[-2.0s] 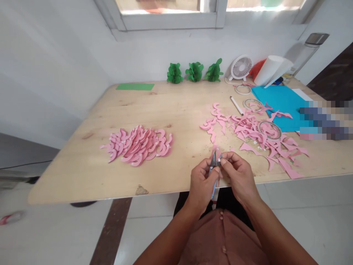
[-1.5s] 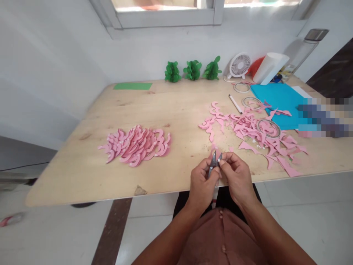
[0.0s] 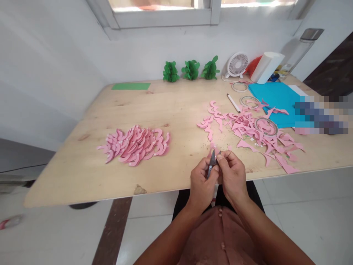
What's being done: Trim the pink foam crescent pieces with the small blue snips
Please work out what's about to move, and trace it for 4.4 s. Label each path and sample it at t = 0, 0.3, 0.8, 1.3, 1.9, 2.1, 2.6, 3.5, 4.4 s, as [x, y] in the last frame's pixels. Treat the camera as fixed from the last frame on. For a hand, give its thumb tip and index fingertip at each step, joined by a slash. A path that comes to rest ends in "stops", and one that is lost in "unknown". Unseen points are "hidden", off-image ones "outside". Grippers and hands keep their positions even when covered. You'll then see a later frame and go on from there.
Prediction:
small blue snips: [213, 166] [213, 167] [212, 166] [213, 166] [214, 166] [214, 166] [215, 168] [238, 160] [255, 146]
left hand: [219, 167]/[220, 167] [218, 168]/[219, 168] [217, 168]/[218, 170] [217, 167]/[216, 172] [220, 168]/[218, 171] [220, 169]/[217, 173] [221, 170]/[219, 174] [234, 157]/[236, 154] [253, 153]/[254, 140]
right hand: [218, 155]/[219, 160] [217, 152]/[218, 160] [217, 147]/[217, 161] [234, 141]/[219, 154] [218, 152]/[217, 160] [217, 150]/[217, 160] [224, 138]/[224, 154] [274, 149]/[260, 158] [284, 152]/[271, 165]

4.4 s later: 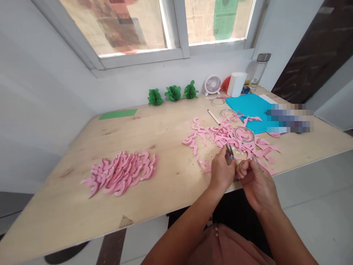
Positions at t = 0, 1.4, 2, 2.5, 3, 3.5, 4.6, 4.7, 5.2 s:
small blue snips: [230, 155] [223, 166] stops
tiny white tape piece: hidden [222, 169] [214, 169] [213, 170] [218, 177] [218, 181] [215, 185] stops
left hand: [234, 161]/[233, 149] [220, 170]/[223, 174] [213, 171]/[215, 172] [212, 173]/[214, 175] [216, 180]/[218, 184] [216, 185]/[219, 189] [212, 190]/[217, 191] [212, 190]/[216, 191] [211, 187]/[214, 192]
right hand: [252, 157]/[245, 171] [225, 167]/[225, 182] [227, 166]/[220, 173] [224, 168]/[223, 185] [220, 175]/[227, 200] [219, 180]/[227, 207] [214, 185]/[219, 204] [214, 185]/[220, 204] [217, 182]/[222, 205]

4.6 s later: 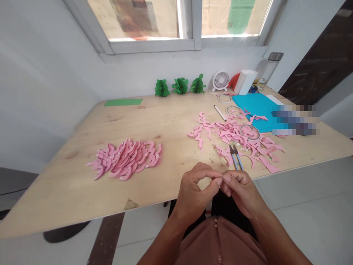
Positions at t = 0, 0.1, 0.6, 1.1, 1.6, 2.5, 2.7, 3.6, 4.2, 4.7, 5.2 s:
tiny white tape piece: [222, 175] [222, 175] [221, 175] [221, 174] [221, 174] [225, 177] [227, 178] hidden hidden [269, 168] [296, 173]
left hand: [220, 179]/[224, 181] [219, 179]/[224, 181] [218, 177]/[221, 182] [220, 174]/[221, 182] [221, 176]/[223, 182] [227, 178]/[226, 184] [228, 179]/[227, 185] [237, 181]/[241, 178] [241, 183]/[243, 188] [250, 193]/[250, 201] [265, 206]/[262, 213]
right hand: [222, 175]/[225, 193] [222, 175]/[226, 194] [225, 173]/[228, 194] [235, 184]/[229, 178] [229, 183]/[220, 174] [231, 179]/[223, 179] [231, 179]/[226, 181] [234, 168]/[231, 166] [235, 171]/[233, 170] [293, 165]/[291, 163] [325, 179]/[313, 173]

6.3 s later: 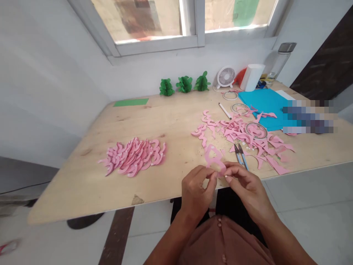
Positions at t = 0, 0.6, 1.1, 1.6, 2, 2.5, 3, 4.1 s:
pink foam crescent piece: [214, 158] [207, 165] [211, 161] [213, 163] [214, 162] [215, 163] [214, 166] [212, 165]
tiny white tape piece: [226, 176] [216, 177] [216, 181] [218, 173] [216, 171] [216, 171] hidden hidden
left hand: [214, 174]/[218, 179] [213, 174]/[214, 171] [214, 171]/[213, 180] [214, 171]/[213, 176] [214, 172]/[215, 177] stops
right hand: [226, 177]/[224, 179] [216, 176]/[215, 178] [216, 180]/[214, 182] [222, 175]/[219, 176] [221, 173]/[218, 174] [220, 172]/[218, 174] [220, 172]/[219, 175] [219, 170]/[218, 175]

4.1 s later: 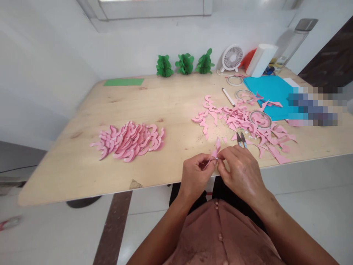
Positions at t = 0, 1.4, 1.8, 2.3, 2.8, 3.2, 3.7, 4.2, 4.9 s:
left hand: [216, 161]/[220, 164] [214, 160]/[208, 167] [214, 160]/[209, 168] [213, 161]/[210, 167] [215, 161]/[211, 168] [216, 161]/[211, 168] [216, 161]/[212, 168] [217, 162]/[213, 169] [218, 164]/[211, 172]
right hand: [222, 158]/[220, 163] [220, 157]/[221, 162] [219, 157]/[219, 161] [222, 159]/[220, 162] [222, 160]/[219, 163] [224, 161]/[221, 163] [224, 165]/[220, 167] stops

